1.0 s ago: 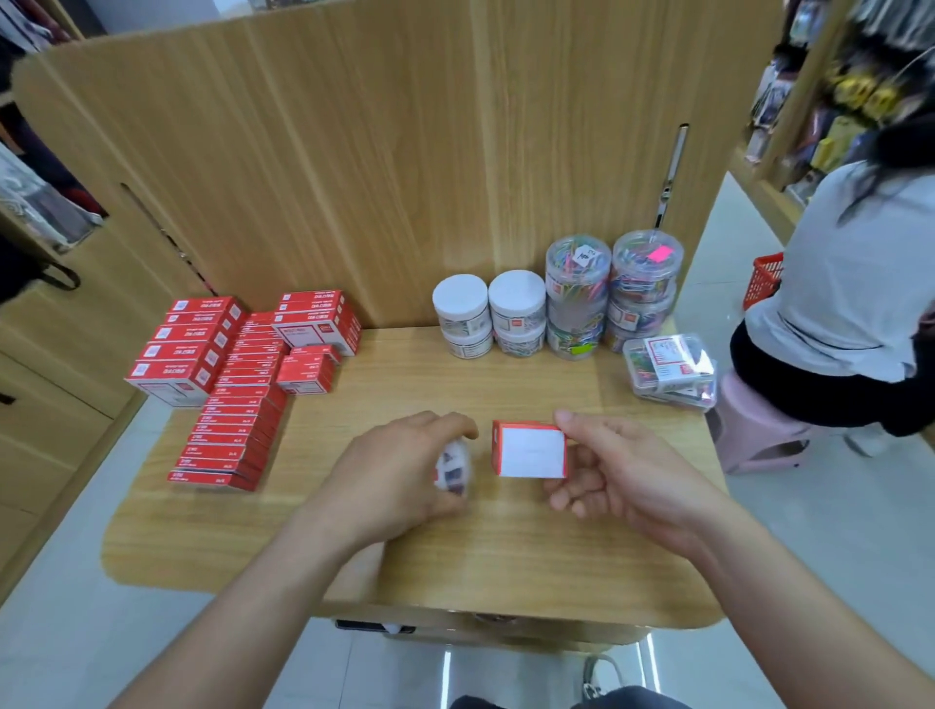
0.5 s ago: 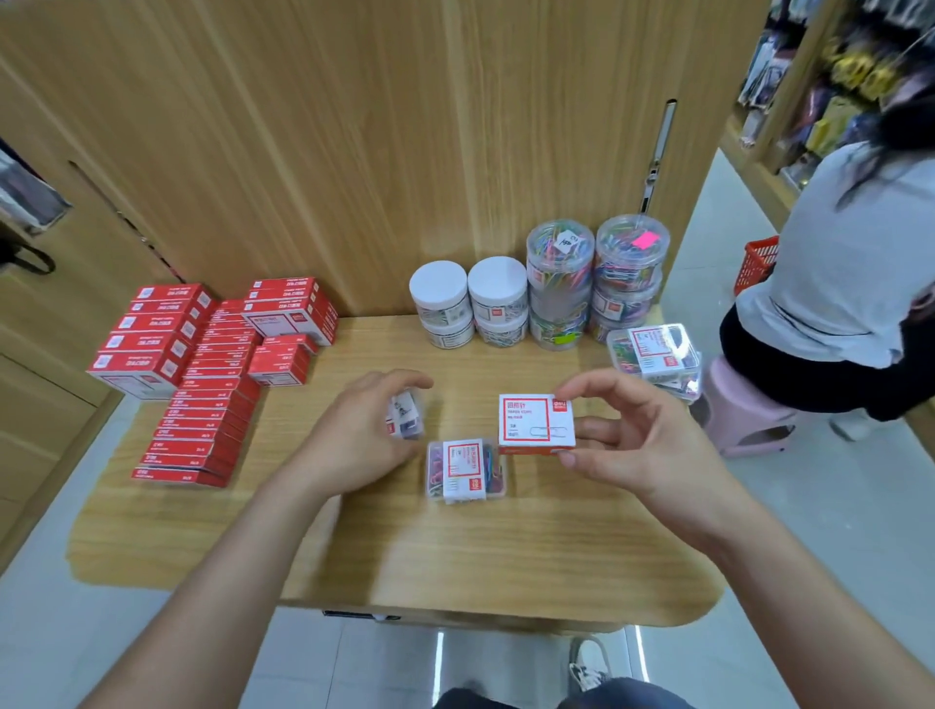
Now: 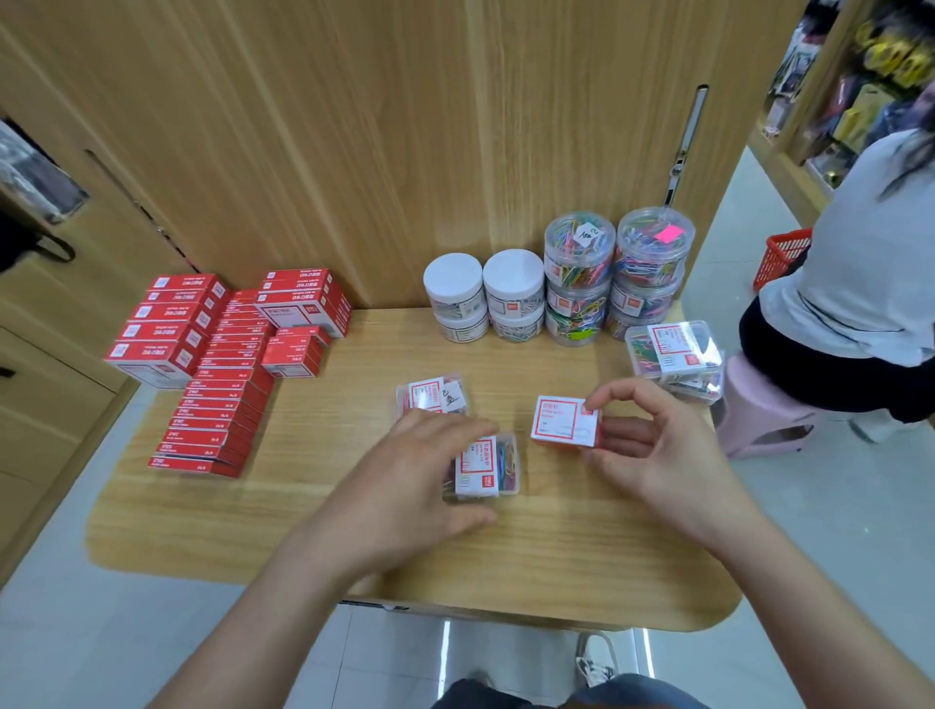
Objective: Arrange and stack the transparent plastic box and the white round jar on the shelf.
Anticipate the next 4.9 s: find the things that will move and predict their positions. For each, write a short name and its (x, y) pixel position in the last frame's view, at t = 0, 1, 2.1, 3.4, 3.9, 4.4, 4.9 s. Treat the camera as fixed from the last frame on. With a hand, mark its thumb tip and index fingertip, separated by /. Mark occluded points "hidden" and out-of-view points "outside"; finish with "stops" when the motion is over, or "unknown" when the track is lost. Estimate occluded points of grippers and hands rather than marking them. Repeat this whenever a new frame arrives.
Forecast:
small red and white carton: (565, 422) (557, 449) (557, 449) (557, 449) (557, 449) (556, 449) (478, 373)
clear plastic box of clips with a small sticker: (432, 399) (500, 394) (546, 368) (555, 368) (564, 368) stops
clear plastic box of colored paper clips: (481, 466) (490, 375) (538, 349) (553, 346) (563, 344) stops
stack of clear plastic paper clip boxes: (676, 358) (636, 365) (622, 350) (642, 345) (646, 348) stops
left hand: (495, 514)/(501, 432) (504, 409)/(506, 338) (548, 384)/(536, 325) (507, 331)/(460, 277) (563, 382)/(534, 344) (576, 487)/(572, 413) (483, 399)/(485, 344)
right hand: (583, 457)/(588, 414) (621, 395)/(638, 328) (625, 377)/(636, 323) (615, 387)/(704, 249) (627, 387)/(690, 281) (641, 384)/(703, 293) (652, 387)/(679, 330)

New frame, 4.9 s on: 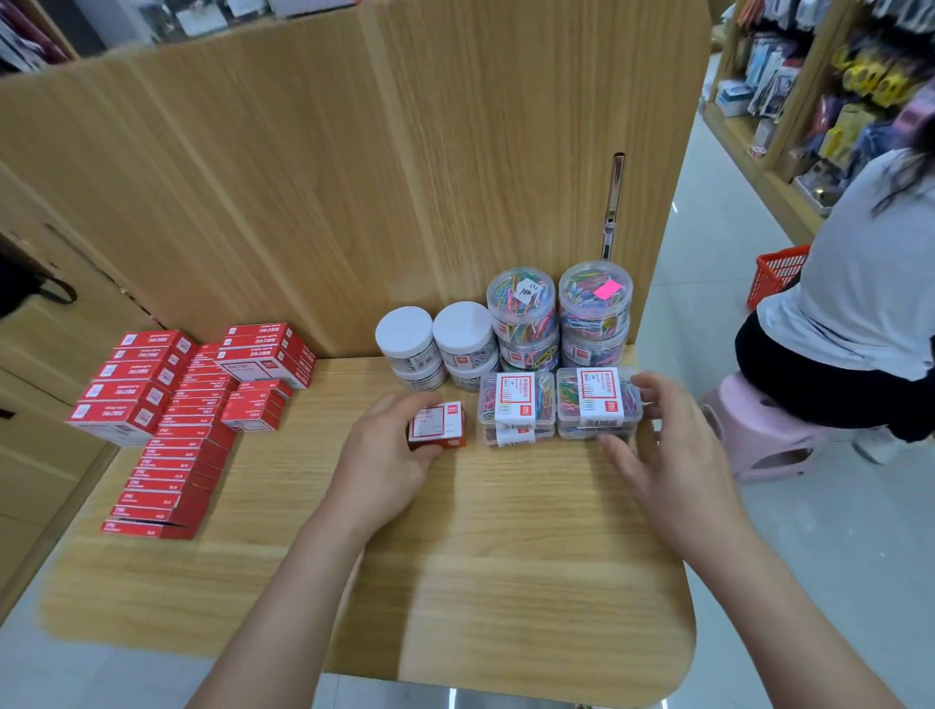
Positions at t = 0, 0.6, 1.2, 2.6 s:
small red and white carton: (435, 424) (460, 423) (448, 424) (460, 405)
left hand: (437, 452)/(439, 396) (492, 440)/(490, 377) (474, 441)/(457, 380) (500, 438)/(475, 396)
right hand: (603, 438)/(626, 381) (599, 432)/(618, 381) (581, 433)/(651, 350) (566, 427)/(608, 346)

